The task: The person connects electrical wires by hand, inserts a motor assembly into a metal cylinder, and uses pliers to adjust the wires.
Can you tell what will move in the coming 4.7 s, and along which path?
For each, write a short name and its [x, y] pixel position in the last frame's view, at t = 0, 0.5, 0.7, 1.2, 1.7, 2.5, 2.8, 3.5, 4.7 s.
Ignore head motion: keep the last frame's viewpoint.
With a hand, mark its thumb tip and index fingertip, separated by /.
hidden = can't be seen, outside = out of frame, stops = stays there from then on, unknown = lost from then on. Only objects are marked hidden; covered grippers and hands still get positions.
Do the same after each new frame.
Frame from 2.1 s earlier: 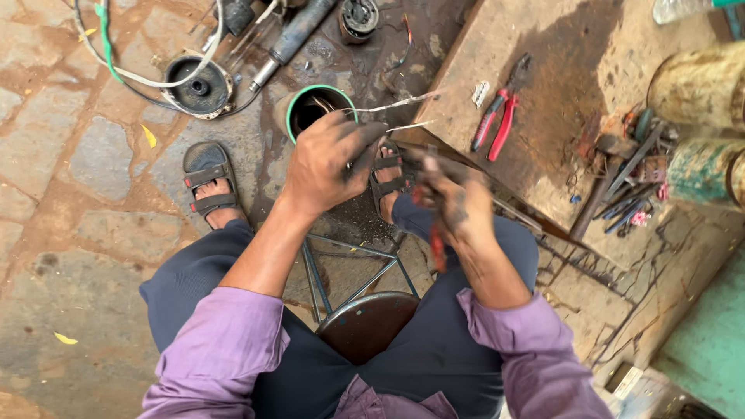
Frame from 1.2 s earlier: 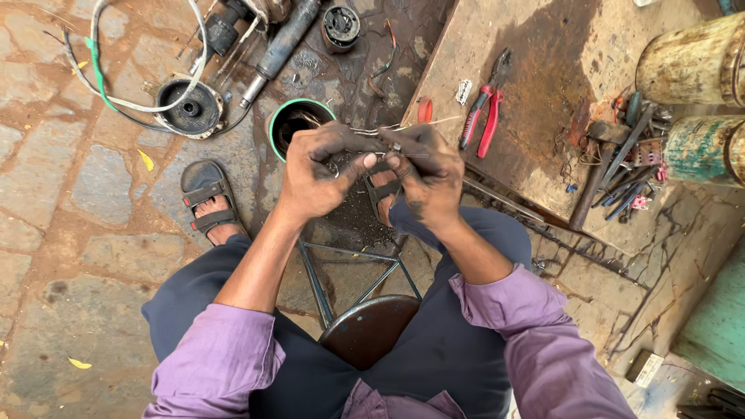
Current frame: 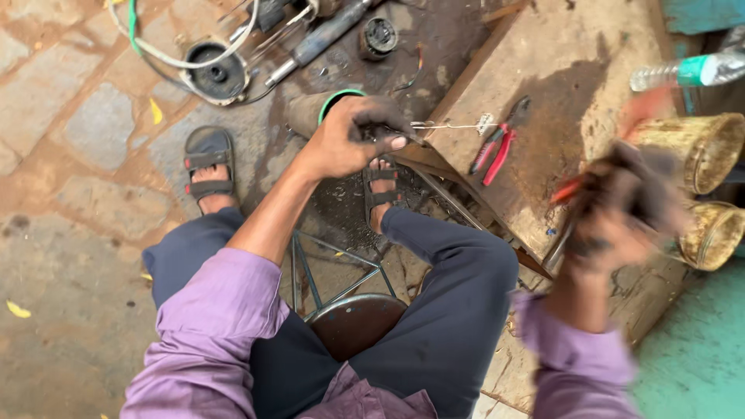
orange-handled scissors: [600, 163] [486, 190] [486, 167] [479, 161] hidden hidden [444, 70] [447, 15] [466, 166]
left hand: [405, 146]/[408, 129] [348, 139]/[347, 109] [342, 121]/[340, 100] [386, 103]/[393, 93] [398, 123]/[394, 117] [390, 111]/[390, 109] [394, 113]/[393, 114] [376, 136]/[378, 119] [378, 128]/[376, 108]
right hand: [573, 168]/[564, 164] [536, 139]/[530, 121] [515, 136]/[513, 119] [472, 82]/[475, 71] [403, 120]/[403, 94] [404, 120]/[409, 91] [400, 109]/[404, 92] [413, 116]/[373, 103] [401, 105]/[402, 104]

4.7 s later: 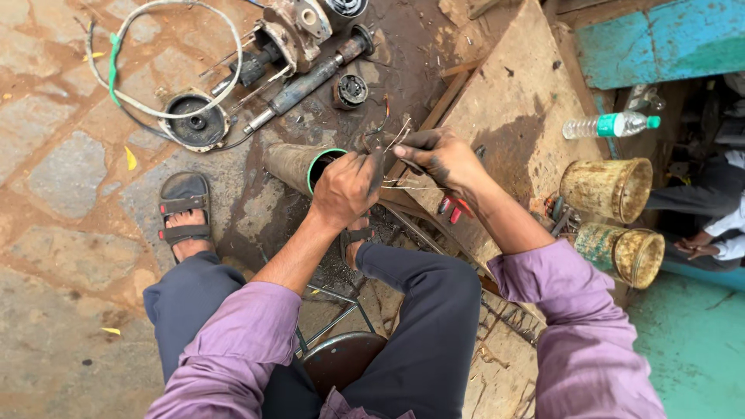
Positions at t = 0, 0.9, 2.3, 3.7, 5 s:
orange-handled scissors: [452, 200] [414, 102] hidden [534, 126] hidden
left hand: [375, 169]/[375, 152] [364, 157]/[371, 148] [372, 138]/[370, 130] [382, 151]/[384, 142] [387, 164]/[390, 139]
right hand: [396, 150]/[394, 148] [391, 162]/[361, 140] [544, 116]/[569, 101] [446, 138]/[448, 124] [421, 125]/[418, 123]

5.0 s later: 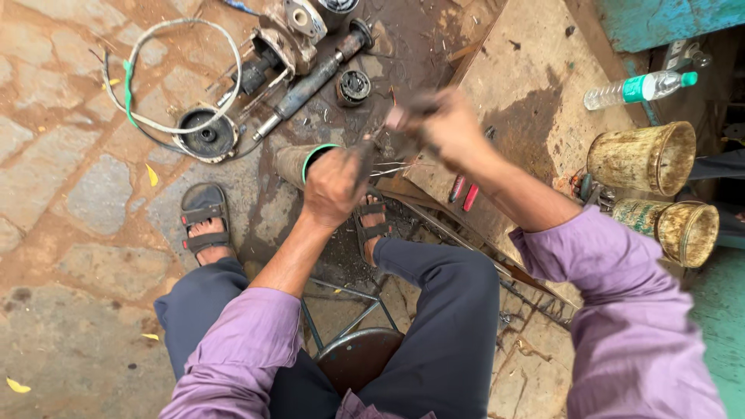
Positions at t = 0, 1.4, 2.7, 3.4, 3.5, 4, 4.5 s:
green-rimmed metal motor cylinder with wire leads: [307, 166] [322, 174] [306, 137] stops
orange-handled scissors: hidden [524, 206] [491, 189] stops
red test lead with probes: hidden hidden hidden hidden hidden [631, 315] [446, 248]
left hand: [367, 160]/[363, 134] [361, 207]/[350, 162] [331, 189]/[309, 172] [388, 226]/[384, 200] [379, 223]/[374, 201] [408, 210]/[435, 222] [249, 188]/[286, 177]
right hand: [396, 117]/[394, 114] [496, 179]/[494, 179] [578, 211]/[585, 217] [648, 280]/[639, 275] [653, 297]/[641, 289] [615, 320]/[589, 290] [537, 211]/[512, 217]

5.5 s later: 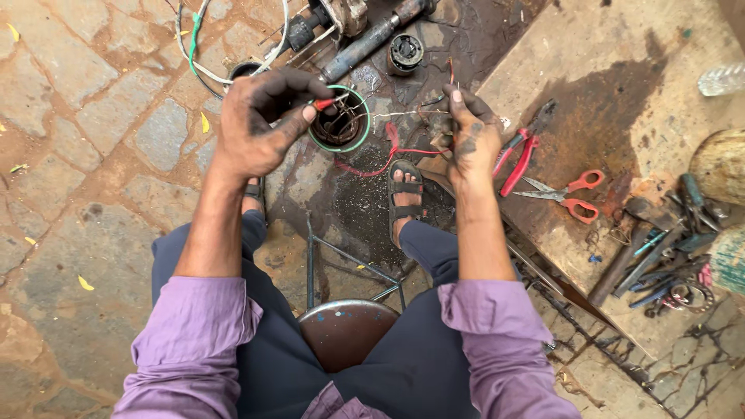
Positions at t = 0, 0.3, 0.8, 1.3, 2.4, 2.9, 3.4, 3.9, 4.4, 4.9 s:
red test lead with probes: [393, 150] [396, 139] [400, 141] [401, 141] [392, 128] [358, 128] [350, 151] [356, 155] [365, 156] [366, 153]
left hand: [311, 104]/[322, 88] [318, 74]/[317, 63] [327, 81]/[322, 69] [350, 89]/[338, 76] [271, 53]/[270, 55] [272, 62]/[273, 62] [269, 51]/[265, 53] [274, 99]/[285, 84] [285, 111]/[293, 102] [273, 68]/[266, 58]
right hand: [456, 93]/[451, 86] [465, 96]/[471, 93] [464, 100]/[472, 93] [464, 101]/[471, 94] [439, 112]/[447, 106] [375, 88]/[388, 82] [441, 120]/[431, 117] [444, 118]/[433, 119] [447, 116]/[431, 115] [449, 115]/[436, 119]

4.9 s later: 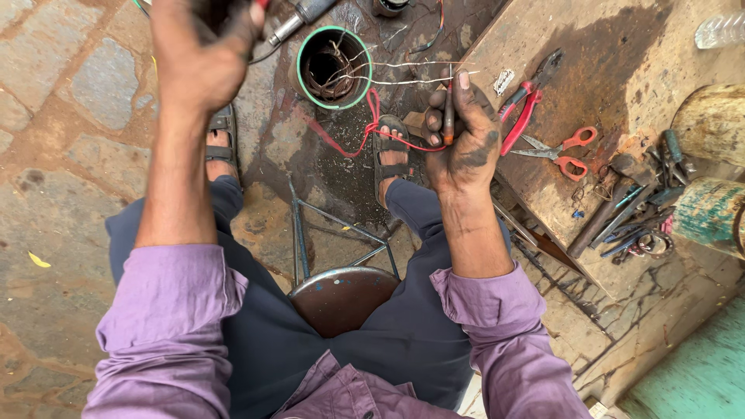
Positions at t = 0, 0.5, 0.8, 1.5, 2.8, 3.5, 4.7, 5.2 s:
red test lead with probes: [374, 127] [392, 119] [391, 118] [376, 119] [377, 122] [369, 156] [530, 99] [530, 99]
left hand: [255, 23]/[245, 9] [361, 41]/outside [394, 23]/outside [380, 22]/[367, 9] [253, 44]/[261, 26] [302, 155]/[315, 149] [315, 120]/[310, 20] [363, 130]/[299, 47]
right hand: [469, 80]/[453, 85] [457, 80]/[457, 71] [451, 73]/[462, 56] [459, 65]/[456, 63] [468, 62]/[455, 72] [472, 76]/[454, 81] [435, 94]/[445, 83] [369, 72]/[368, 61]

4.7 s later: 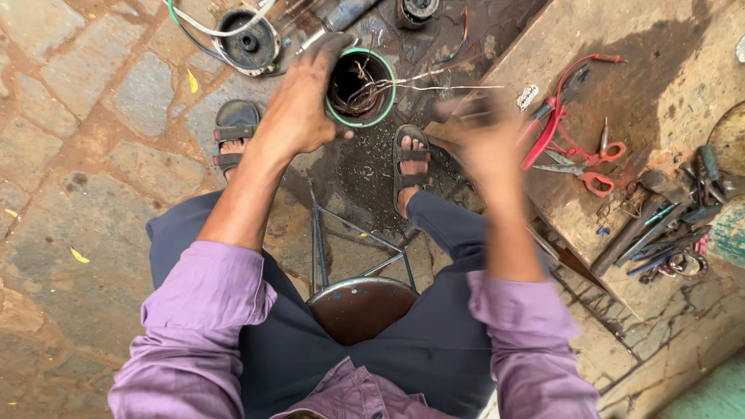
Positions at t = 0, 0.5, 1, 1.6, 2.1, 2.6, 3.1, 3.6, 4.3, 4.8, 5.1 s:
left hand: [343, 131]/[344, 35] [389, 141]/[331, 59] [355, 92]/[353, 79] [342, 66]/[341, 56] [337, 42]/[345, 21] [329, 36]/[334, 22] [331, 40]/[335, 30] [337, 58]/[338, 49] [335, 79]/[341, 62] [349, 57]/[351, 46] [344, 112]/[320, 65]
right hand: [464, 107]/[475, 96] [399, 84]/[398, 73] [393, 82]/[383, 60] [396, 77]/[395, 56] [383, 86]/[387, 84] [397, 100]/[402, 97] [396, 80]/[400, 74] [393, 70]/[400, 71] [391, 70]/[392, 68] [383, 103]/[384, 76] [400, 78]/[400, 60]

